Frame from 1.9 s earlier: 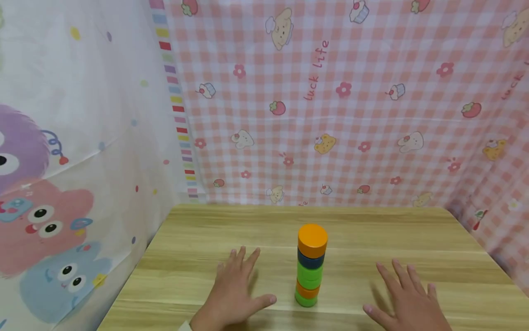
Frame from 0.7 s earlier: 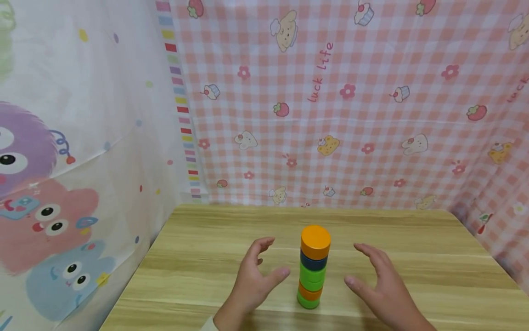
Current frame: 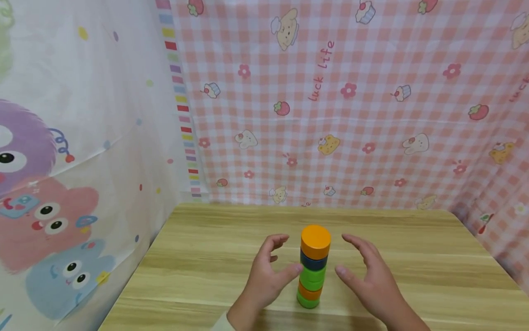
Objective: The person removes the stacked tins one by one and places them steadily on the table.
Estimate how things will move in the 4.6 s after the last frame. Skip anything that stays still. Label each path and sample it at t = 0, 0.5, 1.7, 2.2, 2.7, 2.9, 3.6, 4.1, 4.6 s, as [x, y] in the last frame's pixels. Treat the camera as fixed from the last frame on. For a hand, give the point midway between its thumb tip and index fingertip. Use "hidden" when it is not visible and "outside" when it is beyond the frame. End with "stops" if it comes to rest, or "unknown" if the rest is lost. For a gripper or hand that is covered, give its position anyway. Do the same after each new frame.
orange round tin: [316, 241] [316, 241] [316, 241] [316, 241] [316, 241] [319, 241] [337, 232] stops
left hand: [293, 244] [299, 242] [312, 243] stops
right hand: [333, 243] [325, 236] [314, 231] [312, 233] [310, 235] [312, 234] [330, 225] stops

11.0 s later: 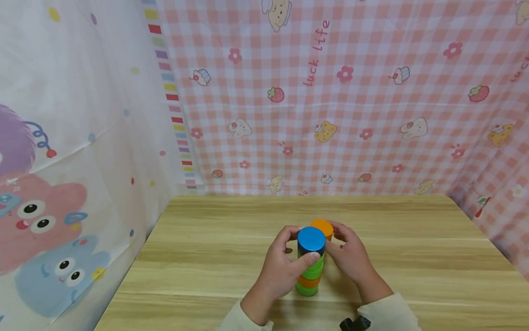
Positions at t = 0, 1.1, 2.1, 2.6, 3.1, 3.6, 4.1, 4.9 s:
orange round tin: [323, 230] [324, 235] [326, 239] [326, 243] [326, 246] hidden hidden hidden
right hand: [318, 226] [315, 234] [315, 237] [314, 239] [312, 242] stops

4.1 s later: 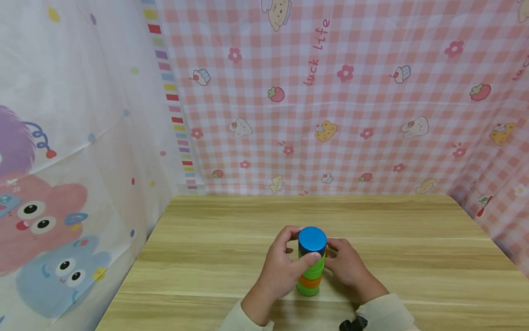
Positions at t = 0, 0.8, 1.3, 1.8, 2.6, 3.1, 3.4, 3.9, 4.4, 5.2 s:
left hand: [311, 237] [311, 237] [311, 237] [311, 236] [312, 236] [315, 242] [315, 245] stops
right hand: [314, 245] [315, 245] [320, 229] [326, 215] [320, 220] [317, 223] [312, 227] [305, 235] [306, 235] [311, 231]

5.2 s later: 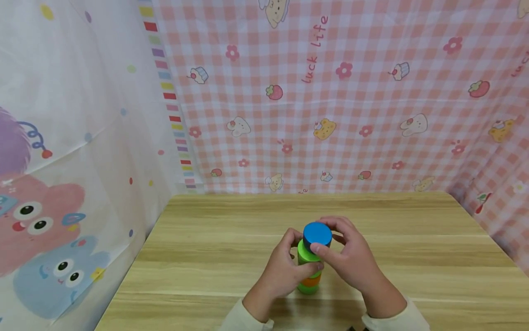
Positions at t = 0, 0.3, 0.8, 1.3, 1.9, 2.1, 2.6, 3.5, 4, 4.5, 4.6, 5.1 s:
blue round tin: [317, 237] [319, 235] [323, 234] [326, 230] [330, 228] [332, 227] [334, 227] [337, 226] [338, 227] [339, 229] stops
right hand: [310, 230] [312, 228] [315, 225] [320, 222] [324, 220] [325, 219] [327, 218] [331, 217] [331, 218] [332, 220] stops

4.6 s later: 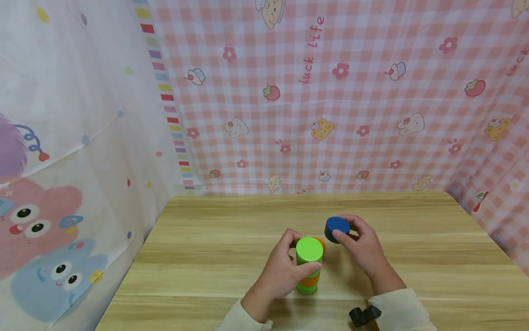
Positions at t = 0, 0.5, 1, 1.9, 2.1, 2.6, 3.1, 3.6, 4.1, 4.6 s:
blue round tin: [337, 230] [339, 232] [340, 233] [341, 234] [342, 235] [342, 236] [342, 239] [340, 242] stops
right hand: [330, 221] [332, 222] [333, 224] [335, 224] [335, 225] [335, 227] [334, 229] [332, 234] [331, 237] [332, 239]

